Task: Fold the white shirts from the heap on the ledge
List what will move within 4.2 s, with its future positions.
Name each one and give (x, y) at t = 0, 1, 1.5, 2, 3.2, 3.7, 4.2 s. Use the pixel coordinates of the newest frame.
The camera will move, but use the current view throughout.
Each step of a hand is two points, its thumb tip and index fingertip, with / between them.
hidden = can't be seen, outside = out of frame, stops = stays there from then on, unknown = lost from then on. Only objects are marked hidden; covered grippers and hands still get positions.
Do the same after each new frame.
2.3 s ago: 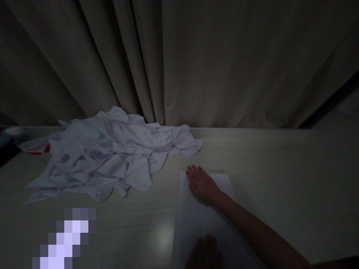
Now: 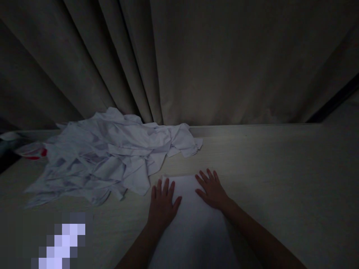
folded white shirt: (191, 229) (191, 229) (191, 229) (191, 229) (191, 229) (191, 229) outside
left hand: (179, 198)/(173, 182) (180, 192)/(175, 177) (183, 247)/(178, 220) outside/(226, 252) outside outside outside
right hand: (196, 190)/(195, 176) (193, 185)/(194, 173) (193, 185)/(195, 172) (193, 184)/(195, 171) (193, 184)/(195, 171) (221, 213)/(219, 201) outside

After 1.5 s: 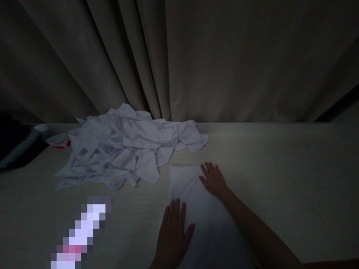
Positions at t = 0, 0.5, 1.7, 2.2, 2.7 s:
left hand: (191, 228)/(187, 206) (237, 264)/(230, 234) (239, 258)/(239, 256) (193, 263)/(189, 245) outside
right hand: (200, 177)/(202, 165) (200, 176)/(202, 164) (200, 176)/(202, 165) (226, 201)/(225, 192) (233, 253)/(232, 255)

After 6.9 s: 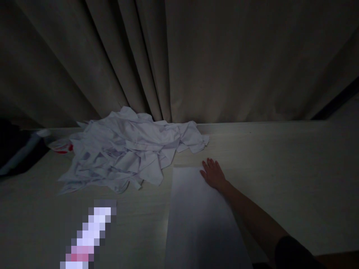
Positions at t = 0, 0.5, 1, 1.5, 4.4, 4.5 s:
folded white shirt: (202, 220) (202, 220) (202, 220) (202, 220) (211, 214) (211, 214)
right hand: (201, 170)/(203, 161) (188, 174)/(190, 164) (204, 176)/(205, 165) (207, 178)/(207, 166) (231, 182)/(229, 179) (227, 179)/(227, 176)

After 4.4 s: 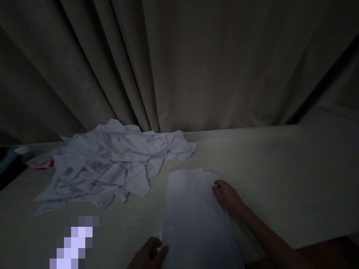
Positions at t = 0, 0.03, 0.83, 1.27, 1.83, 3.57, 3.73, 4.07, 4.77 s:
folded white shirt: (196, 223) (196, 223) (191, 218) (190, 215) (190, 216) (206, 216) (207, 216) (209, 214) (206, 215)
left hand: (164, 245)/(161, 248) (162, 234)/(161, 236) (164, 174)/(163, 175) (167, 177)/(171, 174) (177, 171)/(177, 168) (214, 167)/(213, 169) (216, 169)/(216, 170) (219, 167)/(218, 169) (199, 186)/(199, 181)
right hand: (214, 188)/(214, 186) (211, 185)/(212, 183) (200, 175)/(199, 170) (203, 171)/(199, 170) (216, 180)/(216, 179) unknown

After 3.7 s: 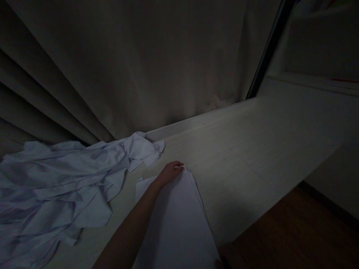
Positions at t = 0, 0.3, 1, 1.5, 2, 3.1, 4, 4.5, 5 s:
folded white shirt: (177, 226) (179, 223) (158, 236) stops
left hand: (182, 167)/(184, 168) (186, 164)/(185, 165) (163, 195)/(164, 189) (158, 203)/(154, 189) (172, 200)/(165, 184) (148, 215)/(133, 199) (143, 238)/(131, 219) outside/(162, 242) outside/(175, 260)

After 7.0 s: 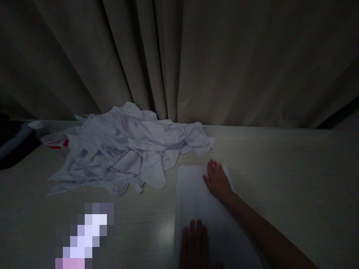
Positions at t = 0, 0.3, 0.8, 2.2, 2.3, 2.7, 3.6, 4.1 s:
folded white shirt: (209, 217) (209, 217) (209, 217) (209, 217) (209, 217) (208, 209) (211, 207) (212, 205)
left hand: (216, 259)/(205, 228) (211, 254)/(207, 228) (199, 220)/(195, 198) (192, 186)/(189, 174) (194, 176)/(193, 168) (206, 169)/(206, 168) (211, 164)/(212, 163) (213, 164)/(211, 168)
right hand: (203, 176)/(208, 163) (205, 177)/(210, 165) (218, 198)/(222, 180) (218, 179)/(220, 168) (214, 171)/(215, 162) (210, 168)/(208, 166) (224, 166)/(222, 166) (228, 165)/(226, 165)

